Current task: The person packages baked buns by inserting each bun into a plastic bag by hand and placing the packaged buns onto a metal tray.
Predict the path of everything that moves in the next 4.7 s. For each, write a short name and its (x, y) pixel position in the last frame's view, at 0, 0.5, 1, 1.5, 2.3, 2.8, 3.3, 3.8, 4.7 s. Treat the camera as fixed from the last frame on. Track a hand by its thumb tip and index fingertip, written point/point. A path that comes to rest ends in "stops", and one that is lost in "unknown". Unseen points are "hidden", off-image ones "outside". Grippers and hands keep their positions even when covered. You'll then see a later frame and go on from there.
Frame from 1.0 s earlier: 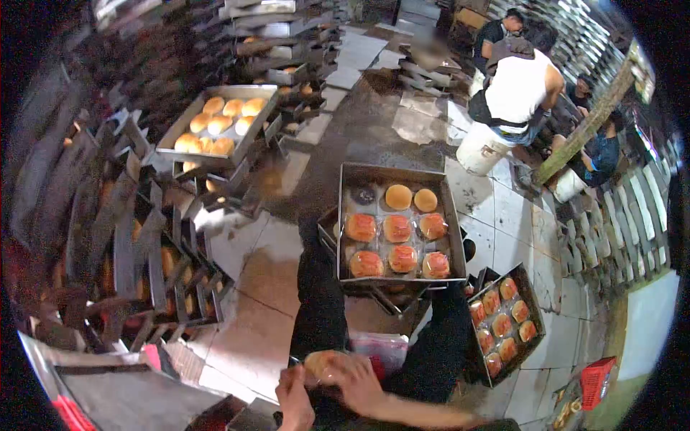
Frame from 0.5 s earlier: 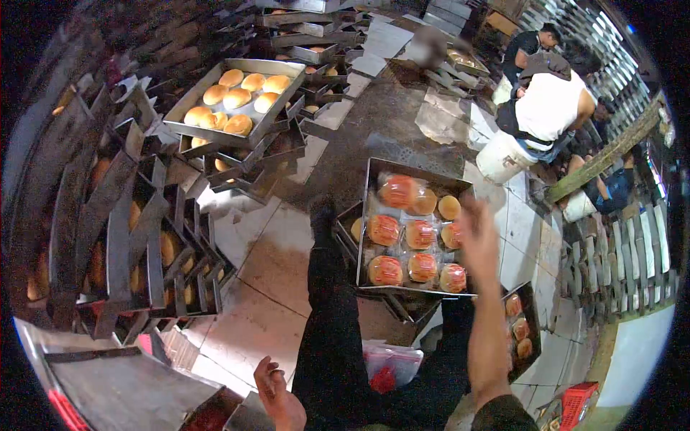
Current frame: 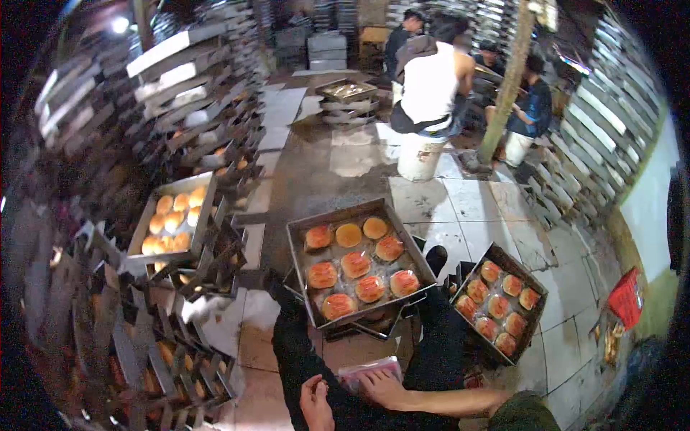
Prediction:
round golden bun: (348, 235) (348, 235) (348, 235) (347, 237) (387, 311) (315, 346) (296, 343) (295, 344) (316, 393)
clear plastic bag with red print: hidden (358, 363) (269, 323) (288, 329) (369, 309) (310, 348) (298, 345) (290, 343) (317, 392)
left hand: (321, 381)/(321, 379) (350, 377)/(348, 374) (284, 317)/(287, 316) (299, 308)/(303, 308) (313, 324)/(299, 317) (283, 345)/(304, 324) (268, 338)/(287, 323) (284, 344)/(286, 326) (285, 385)/(288, 387)
right hand: (367, 387)/(360, 375) (393, 337)/(396, 335) (370, 245)/(378, 233) (338, 227)/(348, 215) (387, 317)/(385, 309) (324, 391)/(315, 353) (335, 372)/(338, 364) (379, 400)/(368, 383) (318, 371)/(321, 367)

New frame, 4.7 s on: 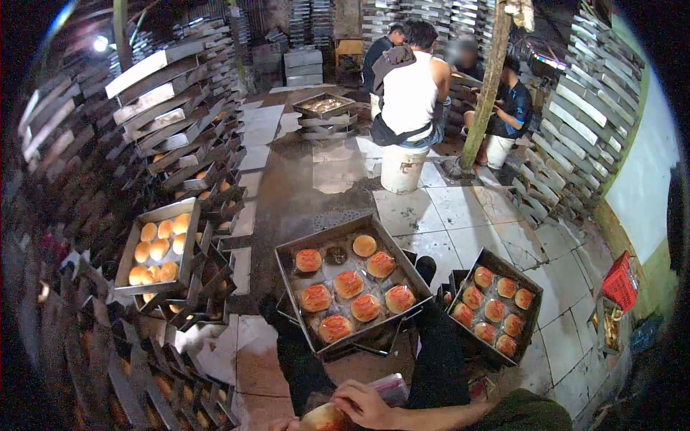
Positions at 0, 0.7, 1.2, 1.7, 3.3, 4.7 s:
round golden bun: (325, 418) (322, 421) (337, 257) (339, 251) stops
round golden bun: (364, 246) (364, 246) (364, 246) (364, 246) (380, 296) (296, 389)
clear plastic bag with red print: (325, 416) (324, 420) (338, 256) stops
clear plastic bag with red print: hidden hidden hidden hidden (348, 351) (298, 392)
left hand: (296, 418)/(299, 419) (302, 430)/(308, 430) (257, 421)/(255, 415) (324, 397)/(320, 390) (319, 351)/(320, 351) (264, 391)/(283, 375)
right hand: (328, 401)/(329, 395) (351, 417)/(349, 406) (339, 251)/(344, 220) (381, 413)/(370, 406) (382, 285)/(382, 277) outside

